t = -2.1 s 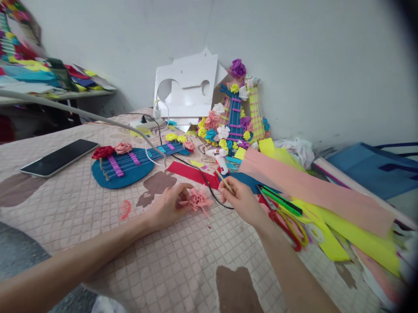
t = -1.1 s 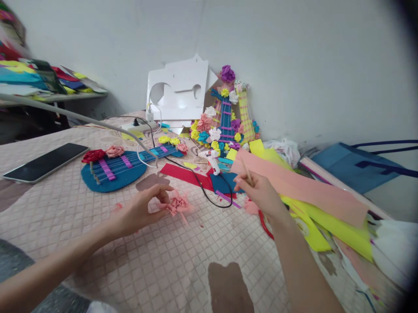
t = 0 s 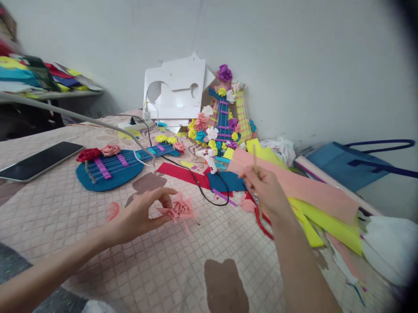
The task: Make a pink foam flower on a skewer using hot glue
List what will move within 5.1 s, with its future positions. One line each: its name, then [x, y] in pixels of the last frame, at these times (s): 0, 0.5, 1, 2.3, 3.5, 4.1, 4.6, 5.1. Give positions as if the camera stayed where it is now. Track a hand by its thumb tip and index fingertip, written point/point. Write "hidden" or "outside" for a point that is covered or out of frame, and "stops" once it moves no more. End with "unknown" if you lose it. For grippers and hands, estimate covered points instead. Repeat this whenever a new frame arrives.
pink foam flower: [180, 210] [196, 226] [188, 218] [182, 216] stops
wooden skewer: [256, 177] [208, 193] [237, 179] [231, 190] [227, 193] [222, 191] stops
left hand: [170, 212]/[177, 193] [180, 228]/[194, 209] [177, 220]/[187, 203] [203, 167]/[204, 175] [212, 189]/[209, 188] [207, 175]/[206, 179] [209, 179]/[207, 184] [212, 186]/[211, 187]
right hand: [244, 168]/[241, 178] [196, 199]/[197, 202] [227, 174]/[229, 184] [222, 174]/[219, 184] [220, 172]/[214, 178] [213, 180]/[210, 182] [209, 183]/[212, 185] [209, 184]/[209, 184]

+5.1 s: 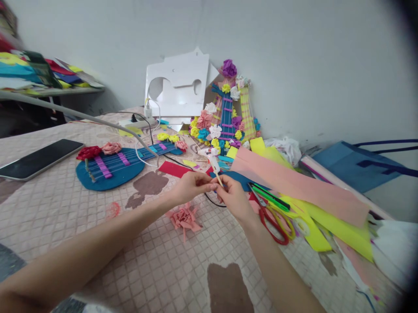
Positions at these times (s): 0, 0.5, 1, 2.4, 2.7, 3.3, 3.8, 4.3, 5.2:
wooden skewer: [224, 190] [221, 190] [225, 189] [223, 189] [226, 186] [227, 184] [223, 187] [223, 191] [245, 182]
left hand: [216, 187]/[214, 188] [205, 170]/[203, 178] [210, 182]/[206, 180] [210, 180]/[209, 177] [213, 192]/[208, 186] [211, 182]/[211, 179] [206, 173]/[206, 177] [210, 177]/[210, 177] [189, 162]/[189, 160]
right hand: [213, 184]/[212, 185] [214, 180]/[211, 183] [213, 184]/[214, 184] [212, 184]/[212, 187] [215, 180]/[215, 183] [218, 178]/[214, 183] [215, 178]/[213, 186] [214, 179]/[210, 185] [241, 165]/[232, 169]

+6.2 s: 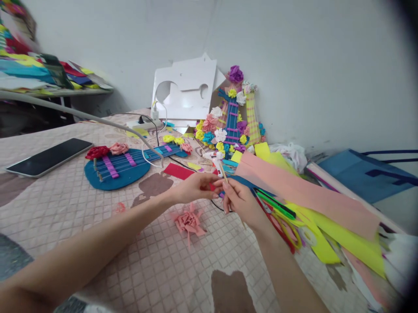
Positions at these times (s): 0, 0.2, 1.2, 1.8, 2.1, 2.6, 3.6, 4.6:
pink foam flower: [189, 223] [189, 223] [189, 223] [189, 223] [189, 223] [189, 223] [189, 223] [202, 207]
wooden skewer: [232, 194] [233, 187] [232, 186] [233, 191] [228, 189] [224, 192] [211, 206] [235, 212]
left hand: [219, 197]/[223, 188] [209, 184]/[207, 186] [211, 186]/[210, 188] [187, 161]/[181, 169] [187, 168]/[188, 163] [203, 183]/[206, 169] [193, 175]/[193, 176] [188, 208]/[184, 206]
right hand: [224, 183]/[215, 186] [226, 183]/[221, 183] [227, 182]/[225, 182] [227, 184]/[225, 187] [225, 185]/[223, 189] [220, 190]/[218, 192] [207, 209]/[206, 214] [226, 211]/[228, 217]

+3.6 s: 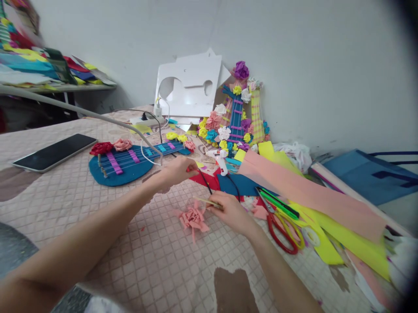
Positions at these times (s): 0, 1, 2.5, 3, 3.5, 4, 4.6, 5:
pink foam flower: [193, 218] [205, 205] [205, 195] [204, 192] [206, 192] [208, 194] [206, 195] [206, 197]
wooden skewer: [214, 204] [238, 210] [221, 203] [225, 202] [220, 205] stops
left hand: [196, 173]/[196, 173] [192, 206]/[187, 203] [192, 189]/[196, 189] [192, 187]/[194, 189] [202, 190]/[203, 187] [207, 200]/[208, 200] [206, 199]/[208, 191] [198, 202]/[202, 190]
right hand: [210, 207]/[209, 212] [230, 209]/[231, 216] [223, 206]/[220, 206] [222, 202]/[219, 203] [218, 207]/[216, 205] [215, 205]/[213, 201] [217, 204]/[214, 198] [217, 207]/[212, 201]

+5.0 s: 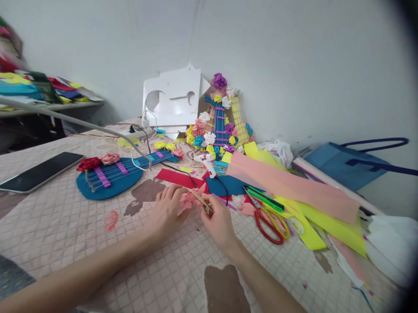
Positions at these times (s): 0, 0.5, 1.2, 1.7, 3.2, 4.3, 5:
wooden skewer: [206, 206] [199, 211] [200, 210] [199, 209] [197, 206] [201, 210] [205, 215]
left hand: [186, 205]/[189, 194] [192, 208]/[196, 205] [188, 203]/[190, 206] [188, 204]/[190, 206] [186, 204]/[187, 206] [189, 208]/[191, 203] [190, 213]/[193, 209]
right hand: [204, 208]/[199, 203] [200, 213]/[194, 204] [197, 215]/[197, 214] [197, 212]/[194, 212] [195, 212]/[194, 212] [200, 212]/[195, 210] [204, 217]/[201, 216]

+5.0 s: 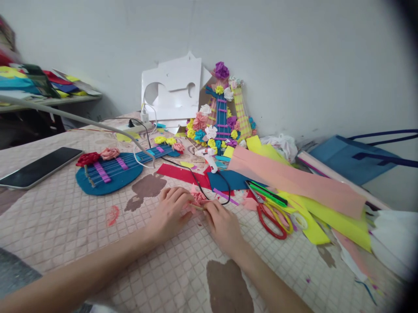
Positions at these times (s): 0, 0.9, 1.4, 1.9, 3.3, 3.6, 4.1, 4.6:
wooden skewer: [207, 210] [211, 217] [210, 217] [210, 217] [213, 220] [213, 222] [218, 222] [218, 228]
left hand: [191, 208]/[194, 204] [191, 212]/[193, 213] [192, 213]/[190, 215] [195, 214]/[196, 215] [194, 214]/[195, 214] [191, 212]/[192, 216] stops
right hand: [206, 212]/[203, 211] [196, 215]/[195, 216] [197, 216]/[196, 218] [197, 217]/[195, 216] [198, 217]/[196, 219] [197, 218]/[196, 217] [199, 219]/[194, 217] [213, 226]/[211, 229]

